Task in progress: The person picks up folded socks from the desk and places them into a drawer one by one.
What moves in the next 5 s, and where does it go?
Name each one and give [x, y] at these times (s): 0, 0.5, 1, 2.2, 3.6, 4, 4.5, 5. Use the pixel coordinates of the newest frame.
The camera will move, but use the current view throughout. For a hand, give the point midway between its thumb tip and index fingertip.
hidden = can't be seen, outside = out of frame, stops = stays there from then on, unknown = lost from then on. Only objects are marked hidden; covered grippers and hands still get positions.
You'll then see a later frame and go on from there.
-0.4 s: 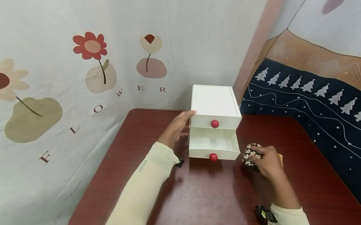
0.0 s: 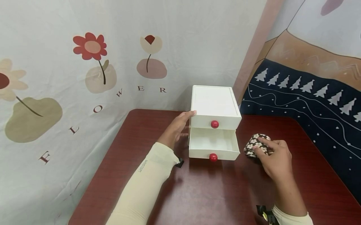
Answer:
dark floral folded socks: [257, 145] [238, 142] [220, 143] [212, 140] [215, 138] stops
white drawer with red knob: [214, 153] [214, 153] [214, 153] [214, 153] [214, 154] [214, 153] [213, 146] [212, 140]
right hand: [253, 144] [236, 137] [219, 135] [209, 140] [208, 163] [209, 162] [209, 155] [206, 146]

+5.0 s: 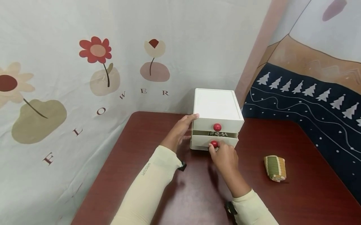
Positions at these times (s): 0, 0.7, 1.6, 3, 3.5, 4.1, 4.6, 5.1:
white drawer with red knob: hidden [209, 146] [209, 146] [211, 147] [211, 149] [213, 157] [213, 162] [213, 165]
right hand: [209, 149] [208, 143] [209, 142] [208, 152] [208, 155] [208, 165] [210, 170] [210, 175]

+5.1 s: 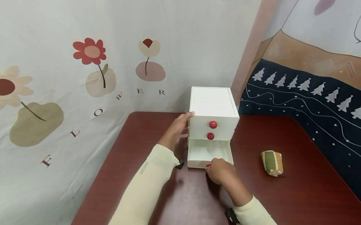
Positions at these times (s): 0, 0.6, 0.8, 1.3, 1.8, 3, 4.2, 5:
green and orange striped folded socks: [272, 163] [272, 163] [272, 163] [270, 163] hidden [264, 159] [223, 152] [211, 152]
right hand: [207, 172] [220, 176] [231, 170] [262, 159] unknown

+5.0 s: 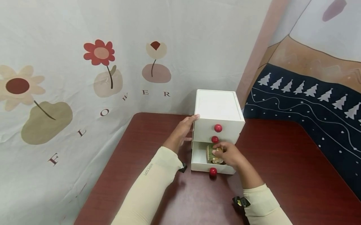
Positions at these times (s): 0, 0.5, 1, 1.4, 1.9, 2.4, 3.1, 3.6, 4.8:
white drawer with red knob: [213, 166] [213, 166] [213, 166] [213, 166] [213, 166] [213, 167] [213, 164] [213, 157] [212, 148]
right hand: [208, 151] [206, 153] [207, 154] [207, 154] [210, 155] [209, 171] [210, 173] [209, 165] [208, 154]

